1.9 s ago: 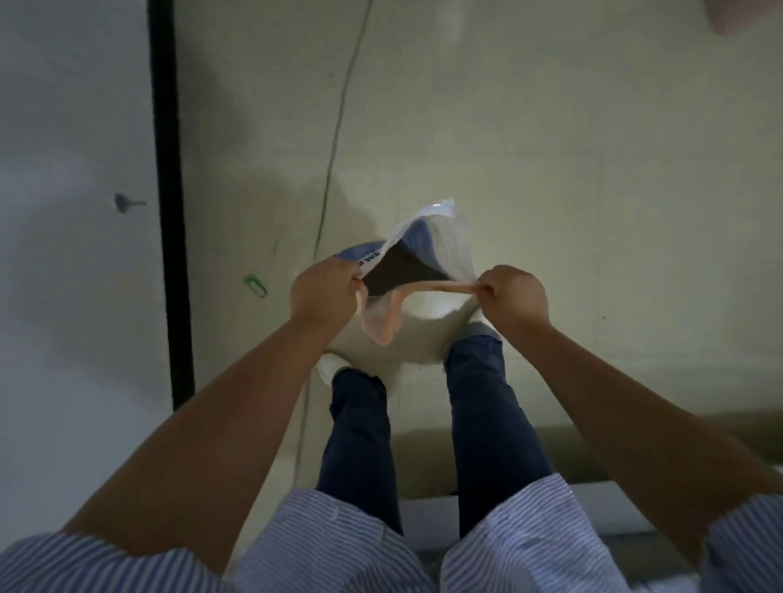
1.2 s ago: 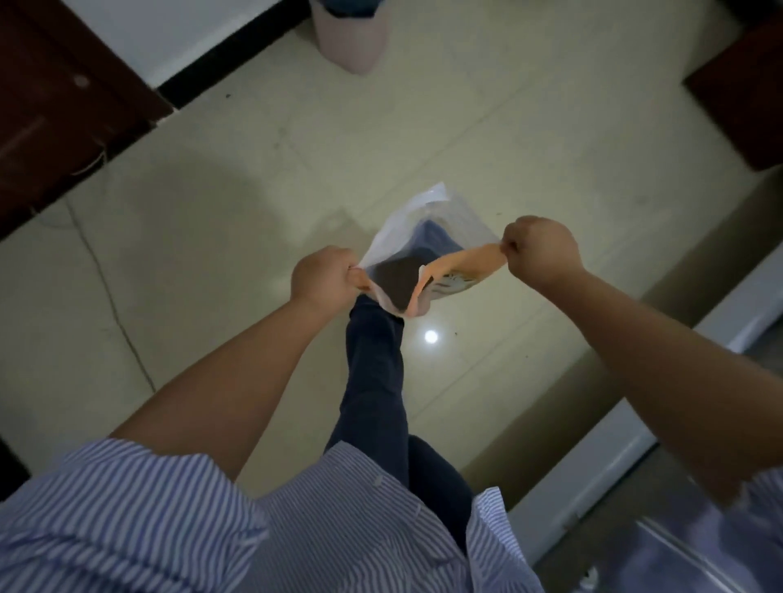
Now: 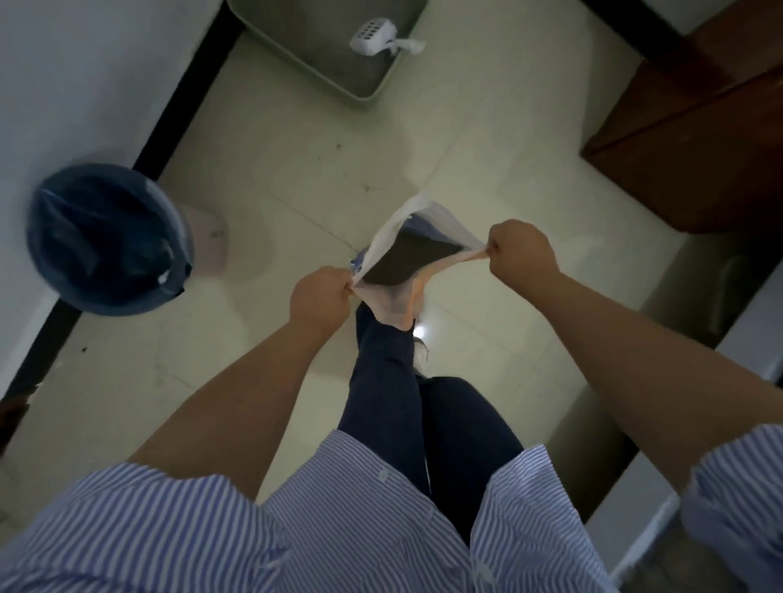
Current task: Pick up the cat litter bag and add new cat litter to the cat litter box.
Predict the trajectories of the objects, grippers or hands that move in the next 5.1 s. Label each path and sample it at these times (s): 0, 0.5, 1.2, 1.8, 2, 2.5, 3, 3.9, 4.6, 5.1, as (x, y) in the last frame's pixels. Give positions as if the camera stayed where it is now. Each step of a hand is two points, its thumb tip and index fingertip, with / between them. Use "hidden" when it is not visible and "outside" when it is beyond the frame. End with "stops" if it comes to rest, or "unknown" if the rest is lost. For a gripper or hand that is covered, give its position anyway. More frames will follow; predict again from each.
orange, white and blue cat litter bag: (410, 257) (423, 132) (448, 69) (460, 72) (476, 78) (492, 70) (485, 98) (489, 82) outside outside
left hand: (338, 282)/(344, 284) (387, 184)/(391, 188) (419, 115)/(422, 110) (420, 69)/(426, 72) (398, 85)/(427, 89) (457, 103)/(477, 114) (458, 98)/(461, 103) (464, 95)/(455, 95) outside outside
right hand: (502, 246)/(497, 244) (502, 65)/(498, 72) (500, 71)/(504, 69) (512, 94)/(502, 112) (511, 99)/(500, 121) (522, 140)/(514, 139) (494, 127)/(475, 151) (499, 167)/(516, 166) (608, 27)/(590, 36) outside

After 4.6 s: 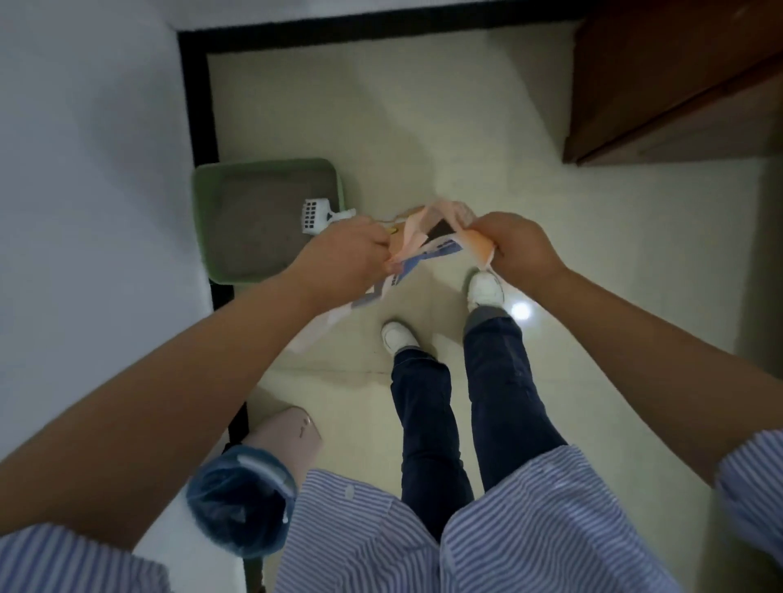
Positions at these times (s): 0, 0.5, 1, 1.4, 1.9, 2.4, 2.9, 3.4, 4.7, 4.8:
orange, white and blue cat litter bag: (416, 245) (387, 262) (352, 305) (238, 298) (251, 281) (220, 280) (211, 295) (221, 247) (234, 227) (230, 228)
left hand: (391, 273)/(372, 265) (342, 259)/(350, 242) (279, 330)/(273, 338) (236, 368)/(221, 315) (248, 374)/(274, 355) (188, 369)/(199, 363) (92, 347)/(96, 314) (127, 263)/(149, 245) (263, 244)/(297, 234) (259, 247)/(294, 235)
right hand: (479, 248)/(471, 242) (441, 244)/(433, 224) (444, 274)/(434, 262) (314, 294)/(324, 279) (373, 340)/(391, 350) (373, 363)/(384, 355) (316, 276)/(347, 272) (334, 236)/(354, 237) (360, 230)/(379, 218) (361, 257)/(385, 228)

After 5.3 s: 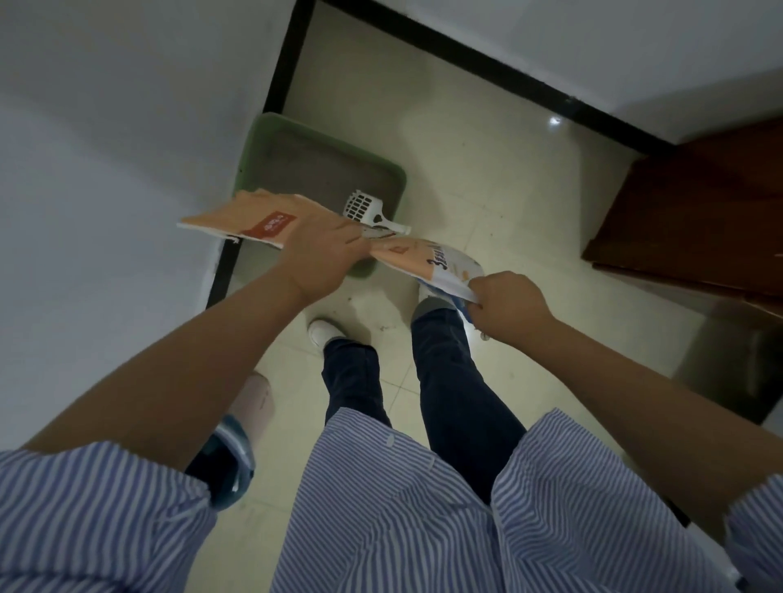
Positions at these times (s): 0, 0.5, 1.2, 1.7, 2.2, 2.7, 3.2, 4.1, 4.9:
orange, white and blue cat litter bag: (377, 246) (387, 246) (382, 259) (408, 270) (404, 267) (387, 231) (338, 228) (381, 257) (366, 240)
left hand: (349, 257)/(348, 269) (354, 243)/(374, 226) (350, 267)/(368, 254) (381, 284)/(399, 273) (379, 272)/(393, 263) (357, 241)/(370, 227) (302, 238)/(321, 224) (319, 235)/(322, 224) (289, 222)/(295, 202)
right hand: (470, 293)/(471, 283) (470, 297)/(476, 280) (468, 314)/(475, 304) (493, 333)/(501, 319) (487, 341)/(494, 328) (463, 304)/(468, 291) (415, 290)/(418, 283) (473, 326)/(478, 316) (460, 295)/(467, 295)

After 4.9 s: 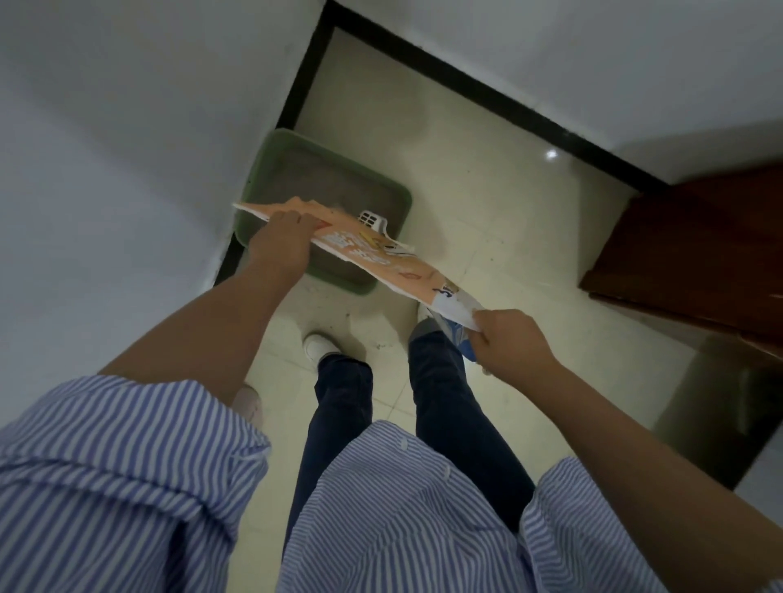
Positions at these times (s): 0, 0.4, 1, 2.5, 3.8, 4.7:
orange, white and blue cat litter bag: (377, 258) (359, 271) (396, 300) (499, 306) outside outside
left hand: (300, 236)/(307, 217) (279, 248)/(288, 231) (290, 255)/(304, 245) (415, 269)/(413, 264) outside outside
right hand: (469, 318)/(475, 318) (458, 313)/(466, 304) (504, 337)/(509, 329) (539, 332)/(551, 331) outside outside

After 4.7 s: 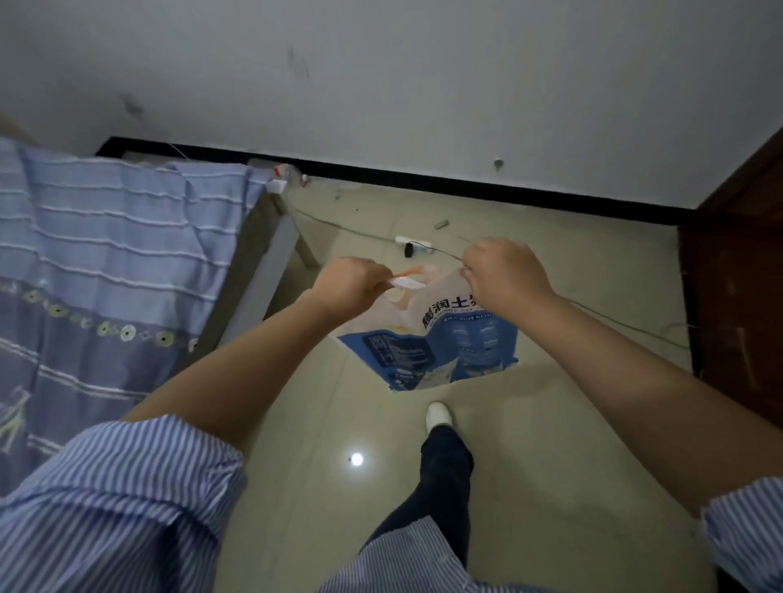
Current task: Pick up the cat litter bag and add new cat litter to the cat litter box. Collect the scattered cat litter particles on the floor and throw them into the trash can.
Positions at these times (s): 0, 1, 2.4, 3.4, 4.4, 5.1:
orange, white and blue cat litter bag: (431, 333) (407, 81) (436, 108) hidden hidden hidden
left hand: (392, 284)/(374, 297) (397, 112)/(392, 121) (461, 145)/(477, 143) (461, 517)/(488, 550) outside outside
right hand: (468, 257)/(474, 259) (432, 118)/(434, 115) (474, 162)/(492, 165) (398, 554)/outside outside outside

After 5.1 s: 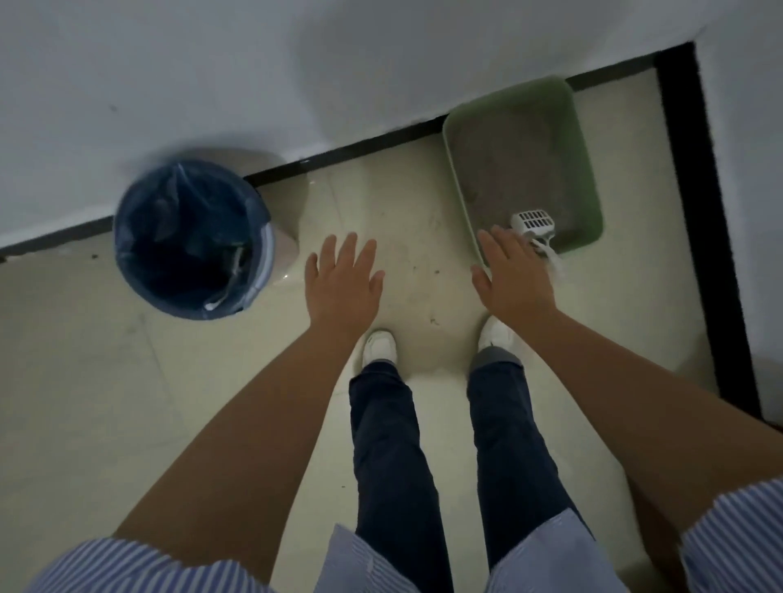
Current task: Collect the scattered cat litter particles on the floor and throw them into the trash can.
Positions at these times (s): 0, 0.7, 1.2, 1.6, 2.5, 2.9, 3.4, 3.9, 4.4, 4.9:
loose grey cat litter particles: (426, 279) (426, 279) (378, 237) (403, 237) (392, 237) (390, 238) (408, 241) stops
left hand: (377, 266)/(368, 230) (377, 240)/(367, 223) (362, 225)/(344, 208) (357, 229)/(338, 212) (354, 229)/(337, 210) (356, 230)/(338, 210) (389, 229)/(373, 203) (393, 241)/(383, 227) (368, 241)/(355, 226) (375, 247)/(357, 223)
right hand: (473, 264)/(482, 227) (417, 228)/(423, 205) (388, 237)/(391, 217) (398, 209)/(402, 181) (387, 226)/(380, 210) (386, 225)/(389, 203) (433, 221)/(445, 201) (409, 251)/(410, 234) (410, 224)/(419, 202) (418, 249)/(425, 226)

